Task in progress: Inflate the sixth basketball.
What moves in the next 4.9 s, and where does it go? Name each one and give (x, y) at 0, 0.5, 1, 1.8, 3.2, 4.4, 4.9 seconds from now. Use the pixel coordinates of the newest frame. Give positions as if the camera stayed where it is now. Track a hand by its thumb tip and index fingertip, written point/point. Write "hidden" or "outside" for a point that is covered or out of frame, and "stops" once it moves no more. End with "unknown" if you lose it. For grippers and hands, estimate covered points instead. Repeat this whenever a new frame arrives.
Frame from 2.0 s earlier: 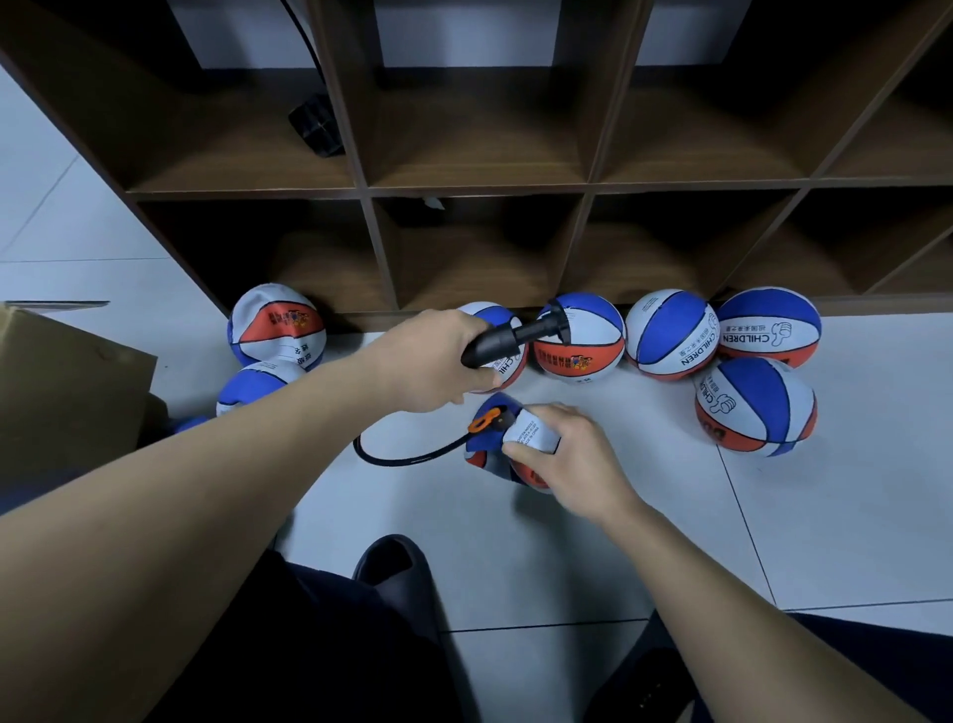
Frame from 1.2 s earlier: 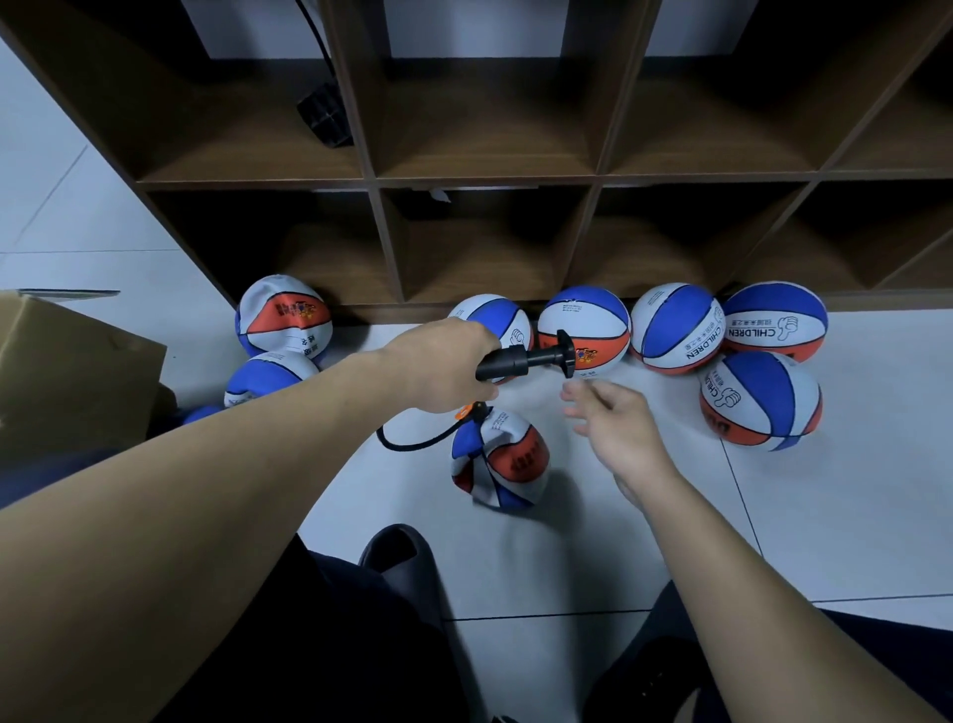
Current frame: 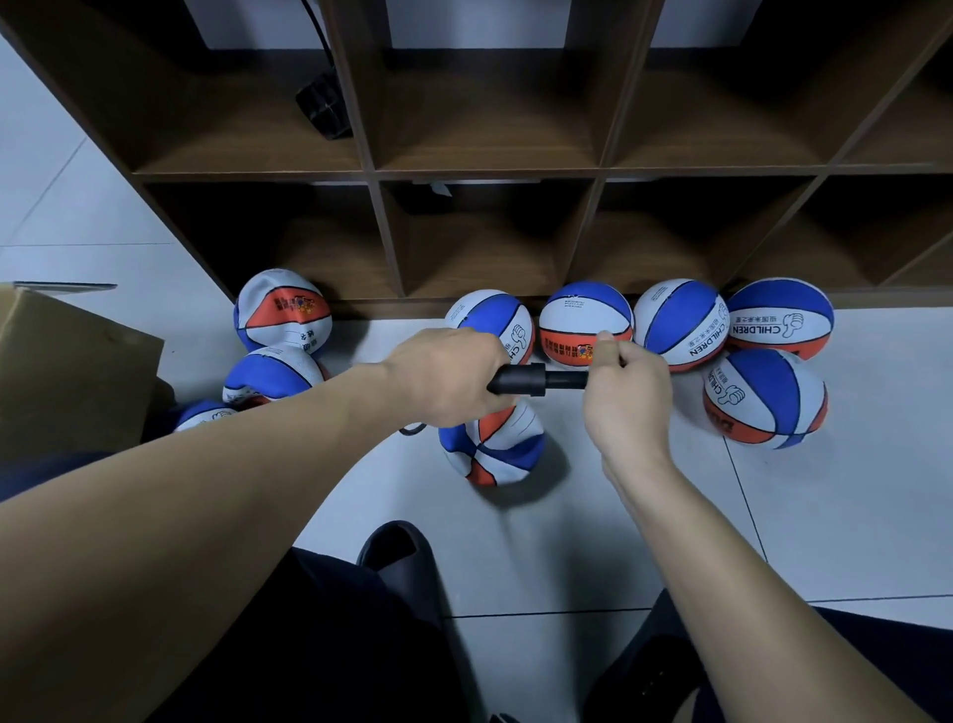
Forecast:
left hand: (512, 387)/(475, 388) (488, 392)/(458, 388) (488, 381)/(456, 384) (476, 371)/(450, 372) (485, 388)/(462, 390) (487, 388)/(465, 389) (480, 381)/(453, 381)
right hand: (606, 334)/(608, 383) (602, 342)/(613, 385) (615, 345)/(619, 385) (657, 343)/(661, 371) (604, 355)/(609, 393) (588, 350)/(588, 390) (656, 336)/(672, 368)

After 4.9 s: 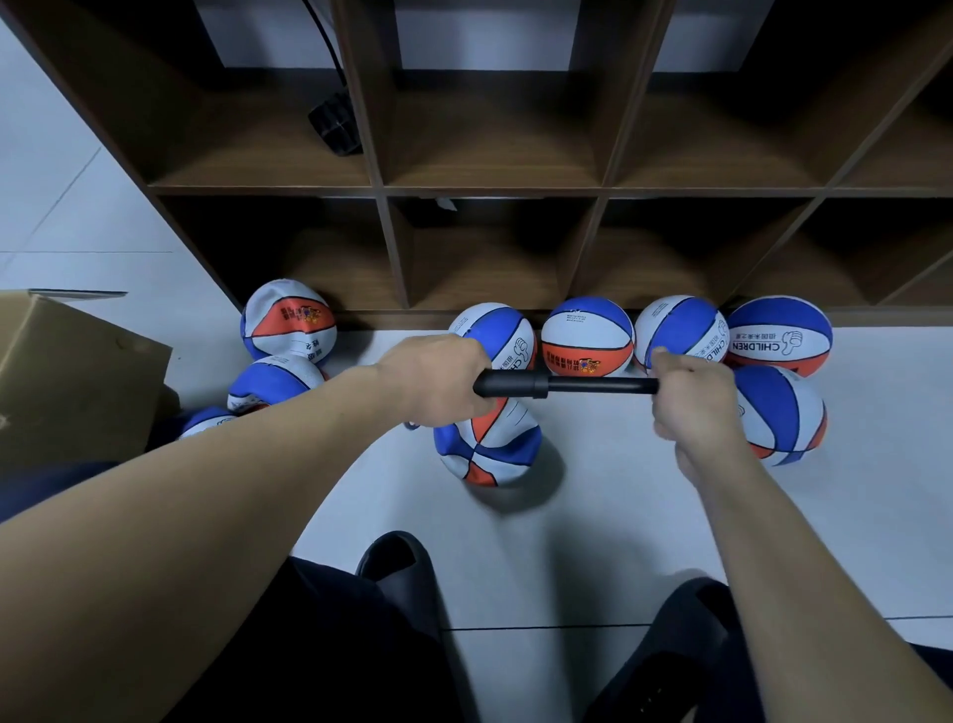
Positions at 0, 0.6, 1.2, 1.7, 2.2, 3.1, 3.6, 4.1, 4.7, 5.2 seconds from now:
black hand pump with hose: (511, 383) (519, 404) (522, 387) (522, 399) (516, 383) (522, 377) (518, 398) (525, 392) stops
left hand: (483, 394)/(456, 394) (496, 405)/(478, 409) (491, 391)/(469, 394) (504, 404)/(484, 406) (492, 387)/(466, 387) (504, 391)/(472, 386) (505, 401)/(480, 403) (516, 402)/(489, 403) (498, 394)/(477, 397) (514, 397)/(485, 397)
right hand: (656, 353)/(671, 384) (579, 371)/(588, 409) (642, 365)/(656, 396) (584, 368)/(593, 401) (655, 361)/(666, 391) (657, 347)/(667, 377) (592, 370)/(609, 399) (606, 363)/(622, 390) (601, 374)/(619, 401) (602, 359)/(615, 386)

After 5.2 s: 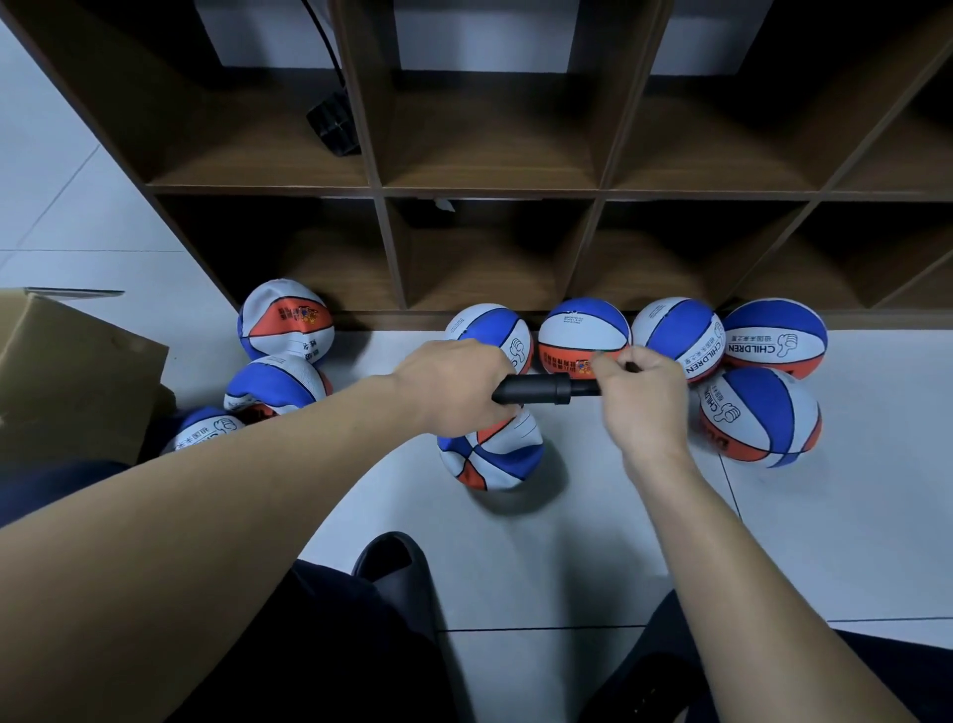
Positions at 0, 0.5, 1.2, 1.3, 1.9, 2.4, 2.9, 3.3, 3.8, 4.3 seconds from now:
black hand pump with hose: (520, 389) (518, 391) (526, 377) (524, 370) (518, 400) (519, 374) (518, 395) (524, 390) (516, 384) (521, 397)
right hand: (599, 360)/(611, 387) (610, 371)/(631, 399) (643, 345)/(655, 370) (665, 340)/(680, 367) (580, 375)/(592, 401) (658, 339)/(666, 370) (594, 369)/(607, 396) (589, 363)/(603, 388) (631, 366)/(648, 390) (584, 370)/(596, 400)

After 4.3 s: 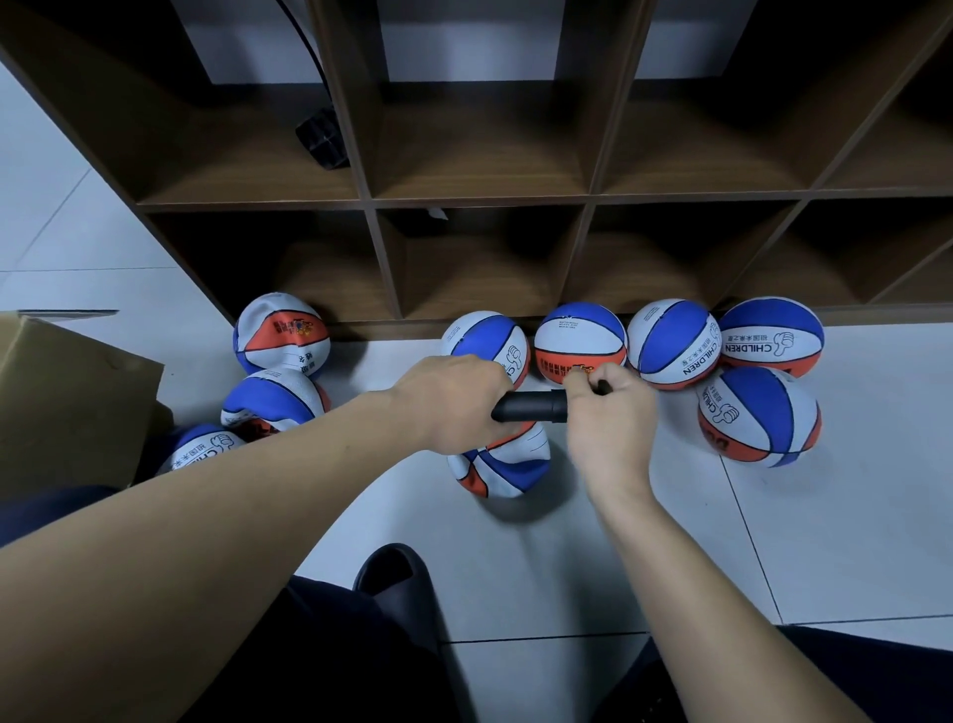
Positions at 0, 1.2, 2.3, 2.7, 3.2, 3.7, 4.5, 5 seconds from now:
black hand pump with hose: (515, 405) (520, 393) (511, 394) (507, 402) (514, 403) (505, 399) (506, 386) (510, 409)
left hand: (519, 417)/(478, 414) (511, 408)/(480, 405) (498, 404)/(469, 403) (488, 405)/(466, 405) (506, 412)/(480, 412) (484, 404)/(461, 405) (490, 401)/(457, 398) (497, 415)/(474, 414)
right hand: (578, 377)/(591, 407) (609, 362)/(623, 388) (618, 369)/(631, 394) (605, 382)/(616, 407) (579, 374)/(592, 403) (614, 377)/(625, 402) (640, 366)/(659, 383) (575, 387)/(591, 413)

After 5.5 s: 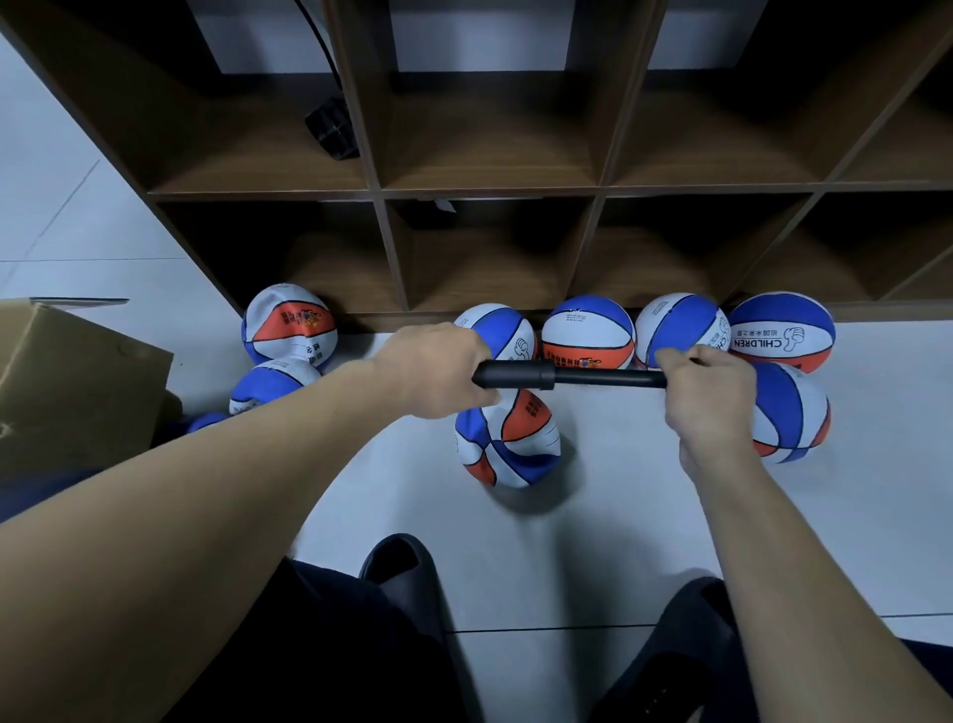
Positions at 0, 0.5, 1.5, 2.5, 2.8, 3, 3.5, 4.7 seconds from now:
black hand pump with hose: (514, 374) (521, 396) (520, 392) (521, 385) (520, 391) (519, 376) (522, 386) (525, 391)
left hand: (496, 388)/(462, 384) (505, 399)/(479, 399) (505, 396)/(478, 397) (510, 386)/(477, 388) (515, 396)/(484, 395) (504, 387)/(473, 383) (507, 388)/(478, 390) (509, 394)/(484, 396)
right hand: (660, 358)/(669, 383) (595, 373)/(611, 399) (603, 372)/(616, 397) (611, 363)/(620, 392) (586, 358)/(598, 394) (628, 351)/(644, 381) (614, 368)/(626, 394) (596, 371)/(609, 396)

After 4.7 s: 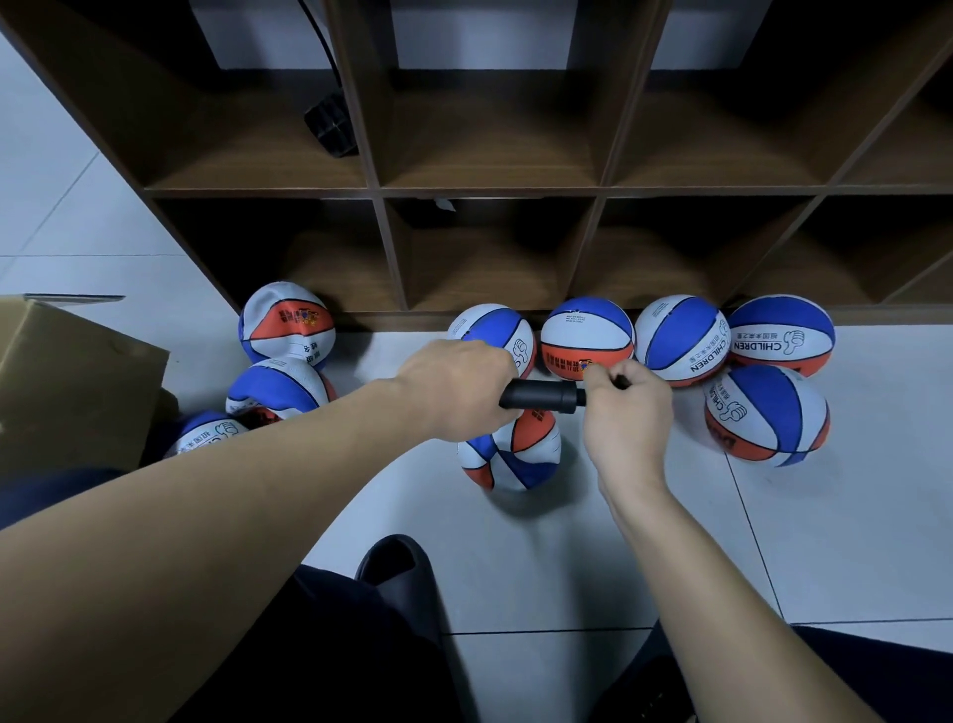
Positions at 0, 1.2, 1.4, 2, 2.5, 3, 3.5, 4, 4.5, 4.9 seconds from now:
black hand pump with hose: (524, 394) (524, 397) (523, 390) (518, 391) (530, 390) (520, 395) (528, 394) (522, 391) (527, 395) (511, 376)
left hand: (508, 396)/(483, 397) (515, 401)/(486, 404) (515, 400)/(485, 399) (505, 396)/(478, 397) (523, 405)/(493, 400) (509, 403)/(479, 404) (524, 408)/(490, 402) (508, 399)/(477, 397) (533, 407)/(493, 401) (505, 390)/(465, 384)
right hand: (596, 374)/(609, 399) (588, 370)/(596, 400) (594, 367)/(604, 392) (611, 373)/(625, 399) (603, 367)/(614, 388) (623, 371)/(644, 395) (597, 364)/(609, 393) (629, 369)/(645, 395) (588, 363)/(596, 395) (649, 367)/(664, 392)

